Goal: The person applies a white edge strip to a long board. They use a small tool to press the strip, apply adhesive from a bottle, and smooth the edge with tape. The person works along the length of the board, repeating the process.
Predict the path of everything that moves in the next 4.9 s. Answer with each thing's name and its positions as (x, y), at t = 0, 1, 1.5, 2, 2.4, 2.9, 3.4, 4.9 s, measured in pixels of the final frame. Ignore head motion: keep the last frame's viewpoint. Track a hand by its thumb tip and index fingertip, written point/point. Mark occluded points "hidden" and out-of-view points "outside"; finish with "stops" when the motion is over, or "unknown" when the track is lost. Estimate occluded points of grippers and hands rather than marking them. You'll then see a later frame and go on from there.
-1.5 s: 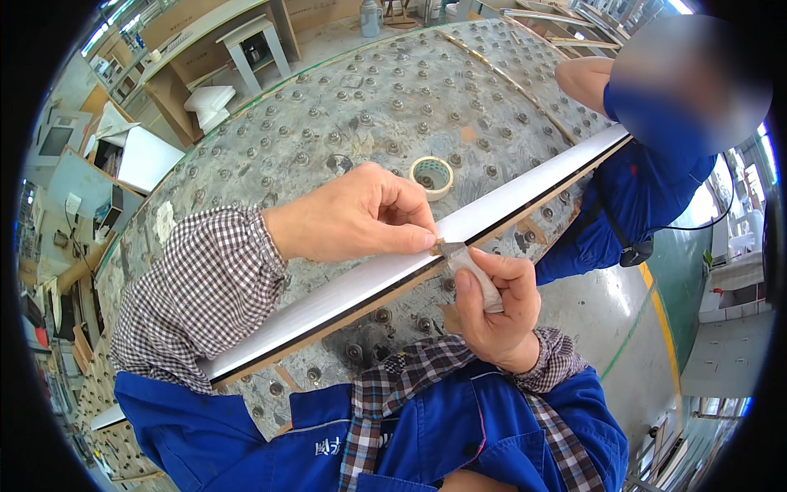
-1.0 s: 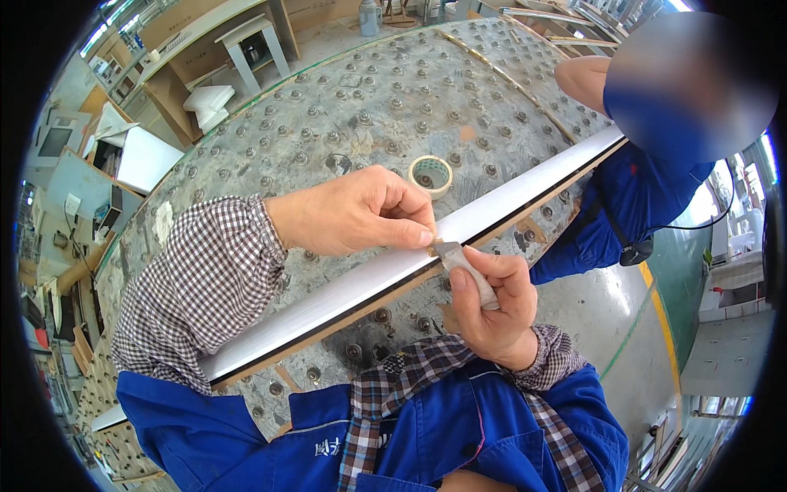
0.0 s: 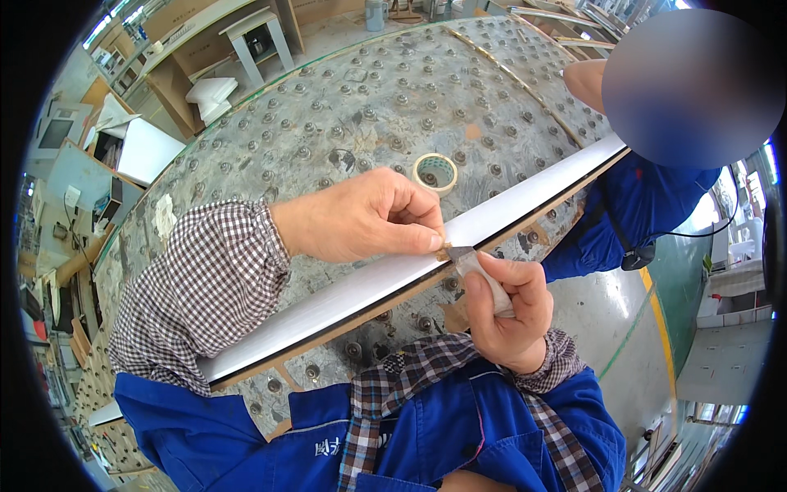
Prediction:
right hand: (461, 279)/(480, 256) (459, 279)/(476, 258) (460, 276)/(472, 262) (462, 285)/(467, 275) (467, 281)/(472, 271) (460, 272)/(475, 261) (459, 268)/(467, 259) (466, 267)/(473, 261)

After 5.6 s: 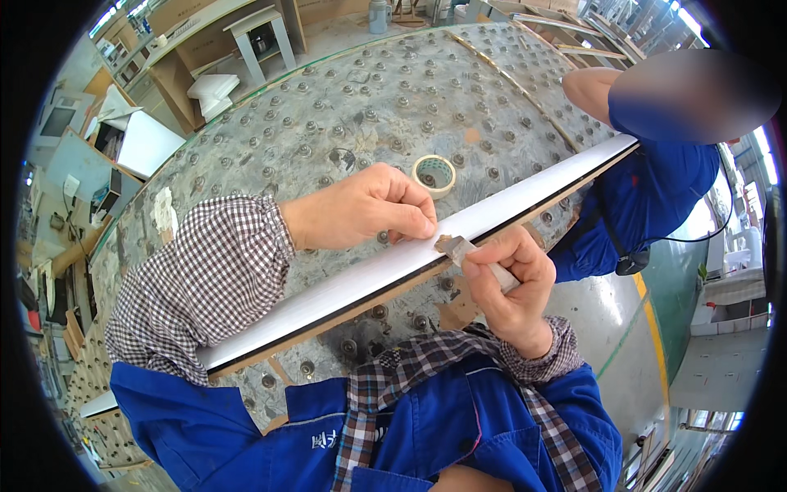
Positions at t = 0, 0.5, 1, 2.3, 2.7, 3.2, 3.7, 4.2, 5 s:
small blade with tape-wrapped handle: (483, 263) (542, 209) (519, 212) (507, 208) (505, 208) (527, 203) (531, 202) (526, 216) (485, 251)
left hand: (432, 233)/(419, 245) (425, 246)/(426, 239) (416, 243)/(415, 239) (401, 243)/(412, 235) (392, 247)/(409, 241) (423, 218)/(430, 206) (444, 238)/(433, 210) (441, 228)/(434, 200) (433, 227)/(420, 200)
right hand: (471, 257)/(478, 252) (528, 203)/(542, 200) (498, 195)/(512, 188) (493, 197)/(507, 191) (492, 196)/(507, 186) (514, 198)/(528, 190) (519, 199)/(530, 192) (507, 217)/(525, 188) (470, 247)/(476, 227)

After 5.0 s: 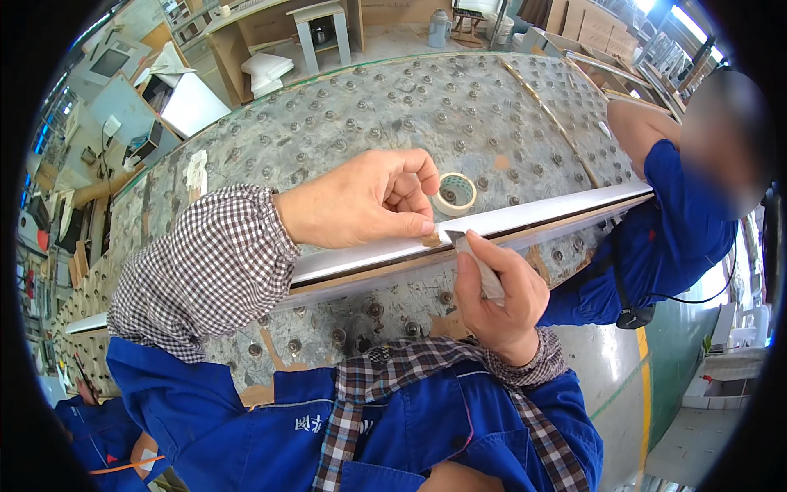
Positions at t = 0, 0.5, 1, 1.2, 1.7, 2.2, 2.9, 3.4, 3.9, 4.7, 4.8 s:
small blade with tape-wrapped handle: (476, 263) (468, 270) (461, 273) (468, 275) (474, 275) (518, 249) (536, 217) (525, 219) (516, 232) (516, 249) (516, 249)
left hand: (431, 231)/(425, 205) (428, 232)/(423, 205) (430, 232)/(424, 205) (434, 234)/(426, 207) (433, 234)/(425, 206) (432, 235)/(424, 213) (429, 228)/(438, 211) (411, 282)/(424, 262) (415, 292)/(411, 288) (420, 290)/(408, 302) (419, 290)/(408, 301)
right hand: (464, 258)/(470, 238) (455, 258)/(461, 237) (449, 261)/(452, 243) (455, 263)/(459, 245) (458, 262)/(467, 242) (500, 239)/(520, 220) (517, 222)/(540, 196) (504, 216)/(533, 188) (491, 224)/(518, 196) (511, 254)/(524, 236) (511, 253)/(524, 236)

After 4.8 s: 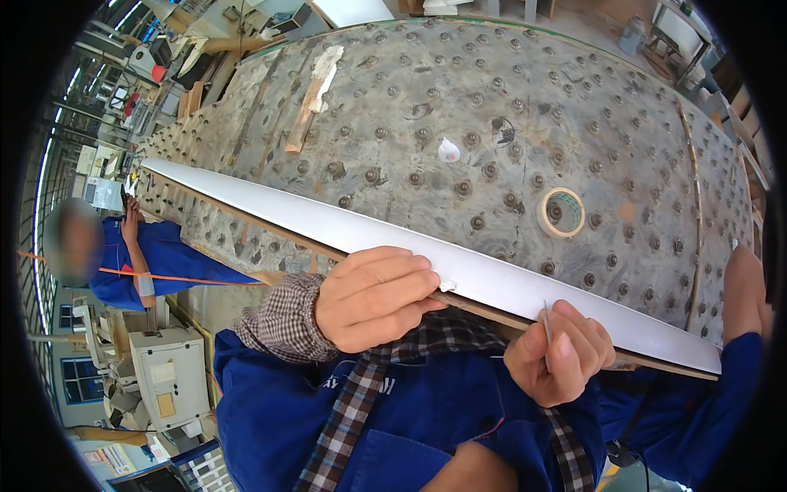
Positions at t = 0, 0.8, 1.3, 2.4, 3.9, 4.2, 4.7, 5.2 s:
small blade with tape-wrapped handle: (547, 335) (606, 317) hidden (462, 202) stops
small white glue bottle: (449, 151) (449, 151) (449, 151) (603, 308) (498, 350) (503, 351) (508, 350) (511, 347)
left hand: (433, 300)/(409, 307) (438, 307)/(421, 310) (494, 335)/(478, 318) (444, 283)/(426, 267) (439, 248)/(429, 243) stops
right hand: (532, 340)/(554, 337) (591, 303)/(605, 270) (516, 179)/(508, 149) (583, 325)/(596, 286) (476, 353)/(475, 351) (484, 350)/(471, 350) (491, 353)/(473, 344) (495, 346)/(479, 346)

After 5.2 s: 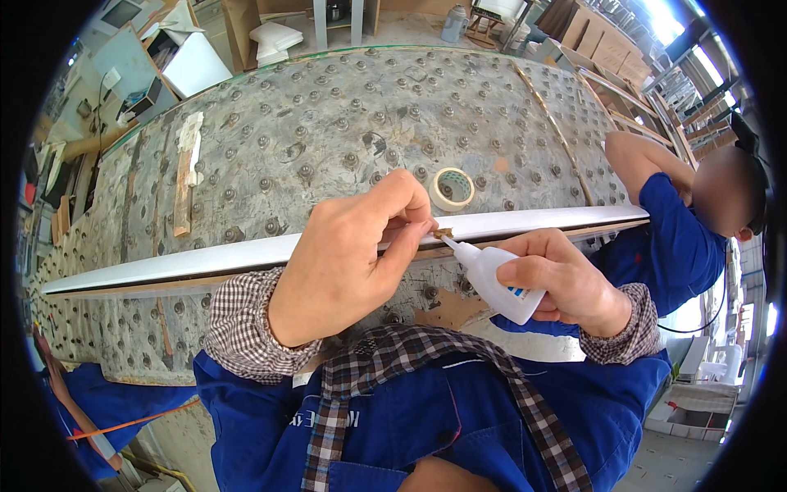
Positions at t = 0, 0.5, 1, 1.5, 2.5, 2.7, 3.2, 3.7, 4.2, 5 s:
small white glue bottle: (499, 279) (500, 279) (501, 280) (502, 281) (495, 281) (496, 281) (508, 280) (535, 279) (543, 259) (562, 230)
left hand: (415, 224)/(406, 223) (415, 223)/(406, 226) (415, 223)/(406, 227) (419, 226)/(410, 225) (414, 228)/(405, 231) (414, 227)/(407, 228) (420, 235)/(409, 230) (418, 258)/(415, 249) (426, 261)/(405, 268) (416, 261)/(397, 275)
right hand: (499, 271)/(480, 289) (499, 272)/(479, 290) (502, 271)/(477, 288) (503, 272)/(478, 288) (495, 277)/(470, 288) (497, 275)/(470, 288) (511, 276)/(482, 283) (546, 280)/(506, 282) (549, 263)/(522, 253) (569, 241)/(545, 213)

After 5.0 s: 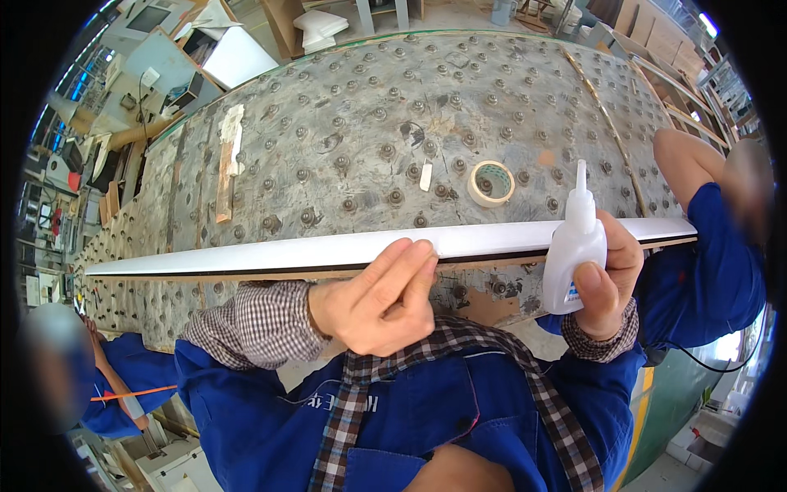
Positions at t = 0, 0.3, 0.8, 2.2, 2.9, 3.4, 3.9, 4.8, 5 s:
small white glue bottle: (574, 255) (578, 249) (582, 257) (588, 253) (577, 241) (573, 237) (577, 128) (470, 151) (467, 151)
left hand: (418, 269)/(398, 282) (420, 270)/(389, 279) (435, 274)/(404, 300) (432, 267)/(400, 292) (397, 261)/(387, 249) (401, 254)/(389, 239) (397, 266)/(393, 243) (443, 307)/(437, 299) (438, 304)/(433, 293)
right hand: (579, 271)/(560, 231) (583, 268)/(562, 229) (597, 282)/(551, 199) (601, 280)/(559, 224) (582, 265)/(552, 194) (582, 260)/(557, 215) (559, 141)/(540, 117) (468, 162)/(471, 152) (471, 161)/(470, 149)

